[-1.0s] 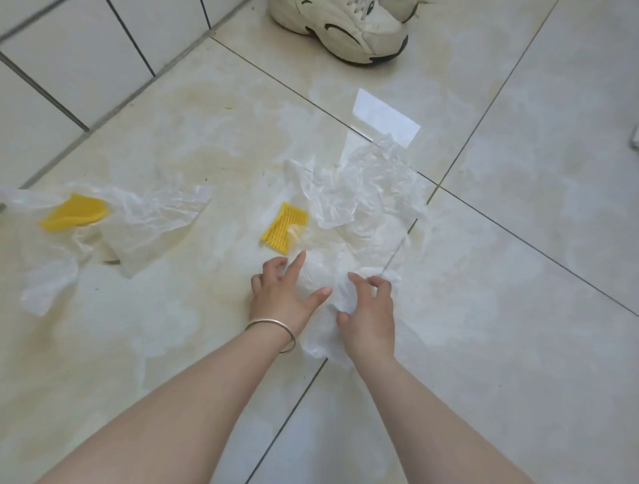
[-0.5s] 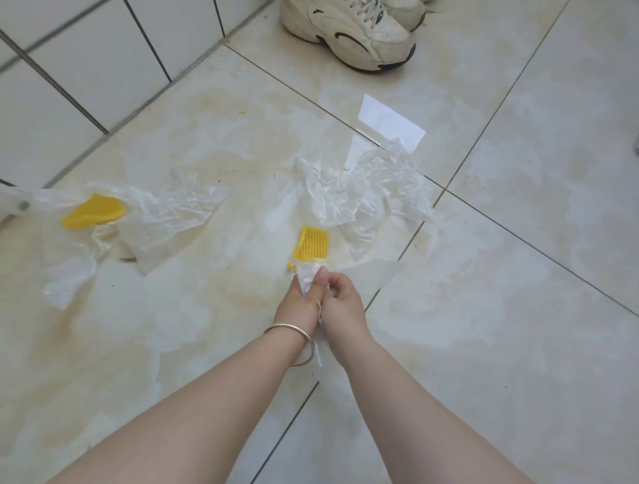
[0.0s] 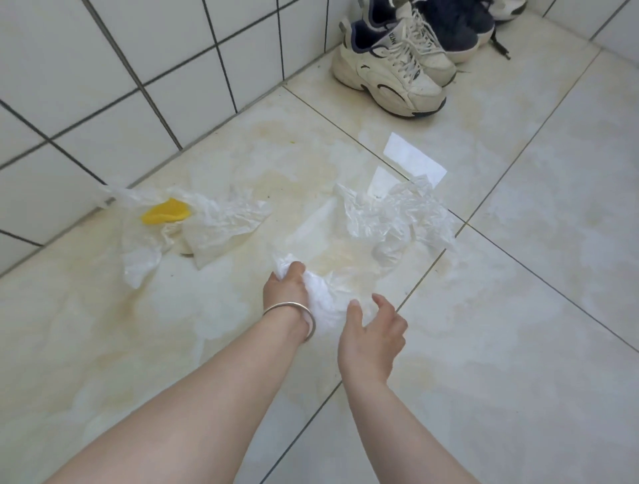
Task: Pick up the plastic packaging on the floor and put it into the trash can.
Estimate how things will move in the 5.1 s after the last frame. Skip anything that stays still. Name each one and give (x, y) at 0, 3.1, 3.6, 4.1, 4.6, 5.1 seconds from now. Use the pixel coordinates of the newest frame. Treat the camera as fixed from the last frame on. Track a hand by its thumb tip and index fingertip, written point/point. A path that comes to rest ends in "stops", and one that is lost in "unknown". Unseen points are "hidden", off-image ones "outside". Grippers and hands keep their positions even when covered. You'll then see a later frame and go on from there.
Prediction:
crumpled clear plastic wrap: (396, 217) (396, 217) (396, 217) (358, 239) (277, 181) (242, 201)
long clear plastic wrap: (185, 230) (185, 230) (185, 230) (185, 230) (185, 230) (194, 211)
ribbed yellow packaging piece: (341, 254) (341, 254) (341, 254) (330, 262) (186, 202) (147, 195)
yellow packaging piece: (167, 212) (167, 212) (167, 212) (167, 212) (167, 212) (154, 208)
left hand: (303, 266)/(305, 269) (270, 282)/(269, 266) (336, 276)/(344, 243) (328, 272)/(333, 259) (215, 221)/(208, 222) (167, 199)/(167, 207)
right hand: (358, 300)/(374, 293) (258, 253)/(253, 233) (366, 217)/(401, 185) (350, 246)/(357, 237) (240, 191)/(243, 184) (209, 217)/(229, 185)

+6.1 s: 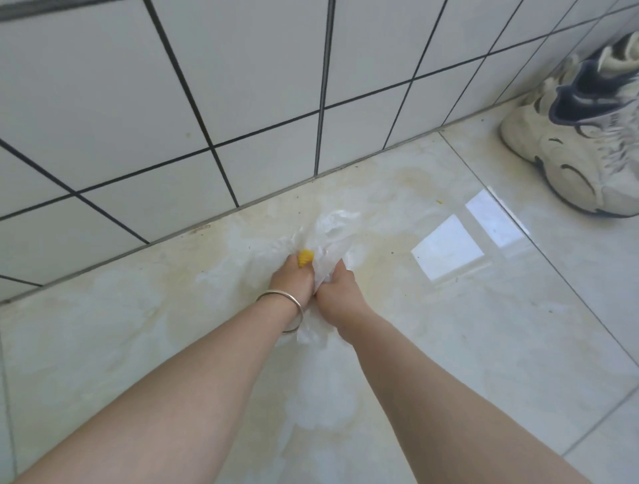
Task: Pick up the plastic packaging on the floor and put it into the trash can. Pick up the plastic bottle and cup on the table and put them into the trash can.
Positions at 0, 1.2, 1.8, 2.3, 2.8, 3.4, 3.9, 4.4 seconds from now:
crumpled clear plastic wrap: (332, 261) (52, 422) hidden hidden hidden hidden hidden hidden
long clear plastic wrap: (321, 245) (32, 441) outside hidden hidden hidden hidden hidden
ribbed yellow packaging piece: (306, 257) outside hidden hidden hidden outside stops
left hand: (306, 259)/(303, 261) outside unknown
right hand: (313, 280)/(312, 261) outside unknown

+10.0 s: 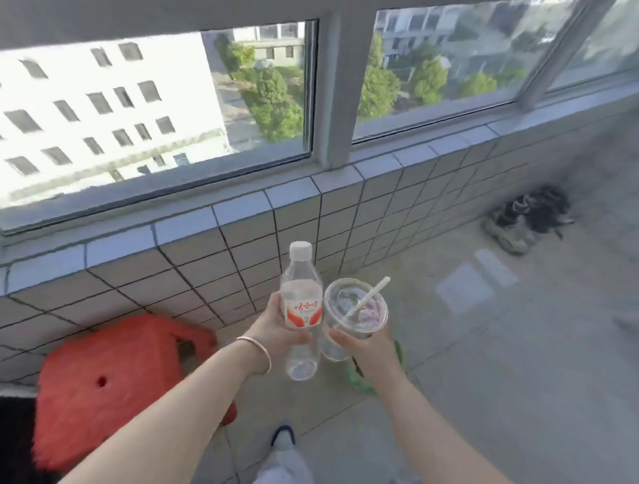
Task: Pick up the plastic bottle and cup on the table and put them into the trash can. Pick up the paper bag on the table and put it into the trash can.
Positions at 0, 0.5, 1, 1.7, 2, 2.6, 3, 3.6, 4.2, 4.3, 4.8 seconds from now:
plastic bottle with red label: (302, 311) (351, 279) (343, 286) (341, 293) stops
clear plastic cup with straw: (352, 314) (384, 292) (369, 299) (358, 299) stops
left hand: (313, 336)/(296, 300) (359, 296)/(351, 270) (352, 299)/(340, 286) (346, 286)/(337, 279) (312, 270)/(307, 266) outside unknown
right hand: (321, 334)/(356, 296) (367, 290)/(386, 277) (358, 296)/(375, 292) (352, 284)/(353, 282) (318, 266)/(319, 266) outside unknown

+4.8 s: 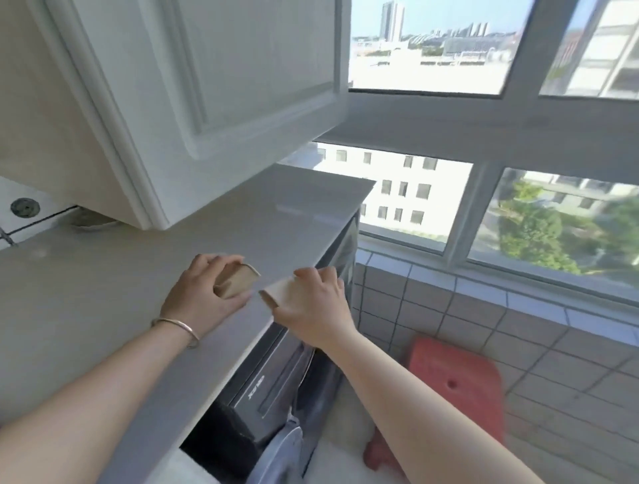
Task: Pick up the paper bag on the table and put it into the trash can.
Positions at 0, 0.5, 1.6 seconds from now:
rolled brown paper bag: (236, 279) outside outside
folded brown paper bag: (281, 293) outside outside
left hand: (250, 295)/(244, 262) outside outside
right hand: (265, 298)/(295, 267) outside outside

